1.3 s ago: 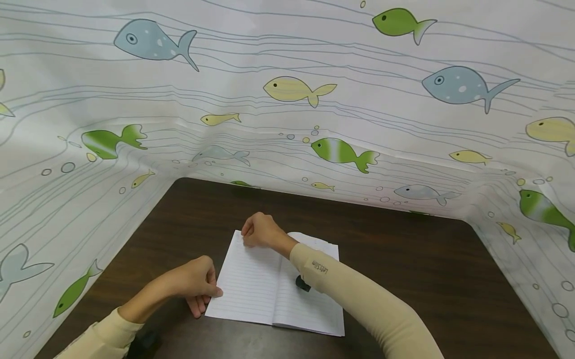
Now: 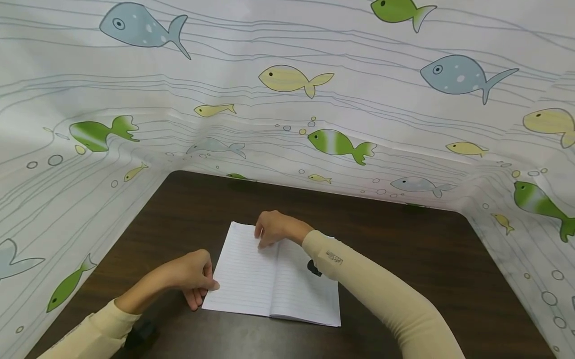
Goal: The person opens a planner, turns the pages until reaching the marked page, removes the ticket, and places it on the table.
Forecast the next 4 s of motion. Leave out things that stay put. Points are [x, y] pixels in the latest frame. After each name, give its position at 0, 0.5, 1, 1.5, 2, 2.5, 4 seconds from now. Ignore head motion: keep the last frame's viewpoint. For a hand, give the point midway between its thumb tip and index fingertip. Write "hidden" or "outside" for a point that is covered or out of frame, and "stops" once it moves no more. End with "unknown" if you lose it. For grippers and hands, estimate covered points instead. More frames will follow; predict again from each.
right hand: [252, 246] [267, 244] [282, 243] [297, 240] [313, 235] [317, 238] [314, 242]

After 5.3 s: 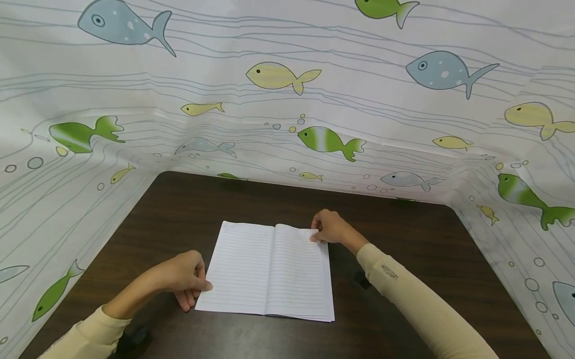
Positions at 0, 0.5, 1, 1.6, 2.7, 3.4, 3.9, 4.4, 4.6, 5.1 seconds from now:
right hand: [309, 238] [311, 236] [309, 229] [305, 226] [288, 223] [268, 220] [259, 215] [250, 214] [244, 216] [235, 221]

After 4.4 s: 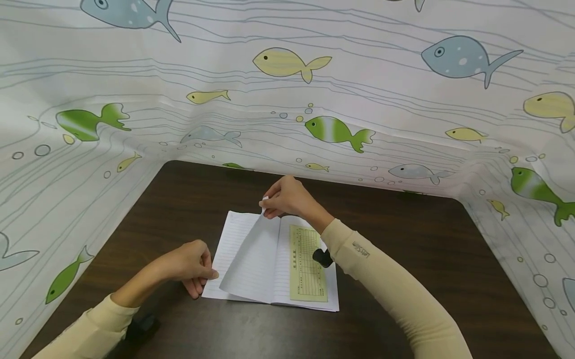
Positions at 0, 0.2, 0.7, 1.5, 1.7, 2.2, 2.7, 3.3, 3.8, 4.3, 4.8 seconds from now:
right hand: [256, 206] [250, 208] [241, 213] [229, 218] [228, 218] [224, 228] [226, 231] [235, 230] [254, 222] [280, 220] [301, 221]

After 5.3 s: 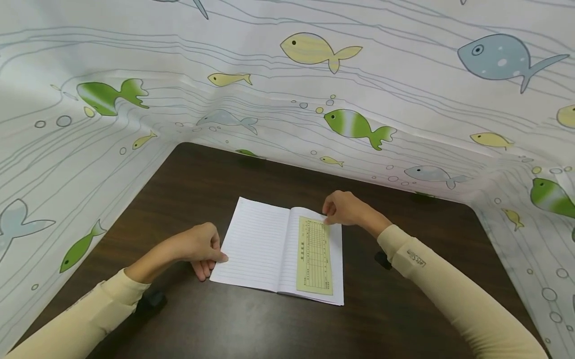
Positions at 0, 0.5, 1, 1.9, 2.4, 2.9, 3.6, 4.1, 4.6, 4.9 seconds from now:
yellow paper ticket: [314, 256] [315, 255] [315, 253] [317, 252] [324, 252] [330, 246] [348, 240] [363, 238] [381, 236] [383, 241]
right hand: [321, 220] [320, 226] [320, 227] [319, 227] [321, 223] [334, 216] [357, 209] [375, 210] [393, 211] [395, 217]

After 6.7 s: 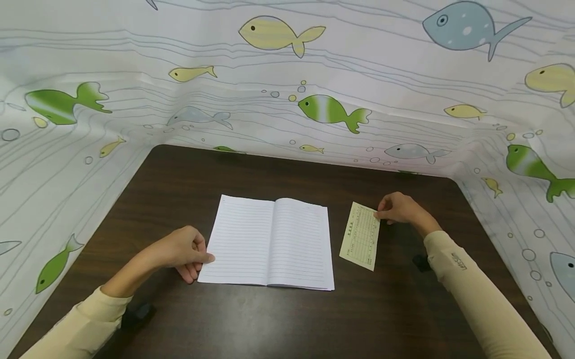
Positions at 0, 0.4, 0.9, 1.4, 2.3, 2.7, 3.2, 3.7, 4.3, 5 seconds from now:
lined notebook with light blue cover: [270, 243] [271, 244] [273, 244] [278, 243] [277, 243] [276, 243] [277, 242] [286, 244] [291, 242] [296, 244]
left hand: [200, 266] [200, 250] [213, 225] [217, 224] [219, 227] [224, 225] [235, 224] [254, 225] [264, 207] [297, 207]
right hand: [376, 216] [385, 218] [405, 232] [362, 224] [326, 220] [326, 220] [326, 220] [325, 218] [326, 219] [319, 217]

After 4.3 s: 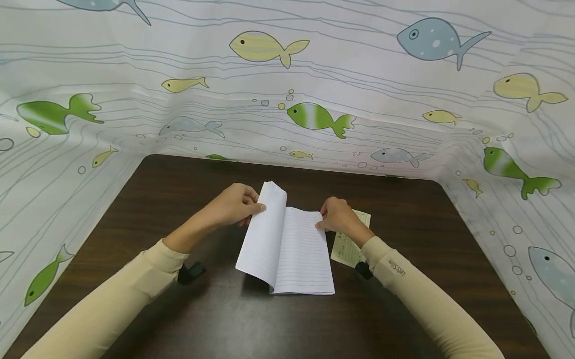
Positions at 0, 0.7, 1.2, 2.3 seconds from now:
left hand: [255, 210] [287, 209] [300, 214] [295, 235]
right hand: [316, 221] [310, 220] [309, 220] [302, 219]

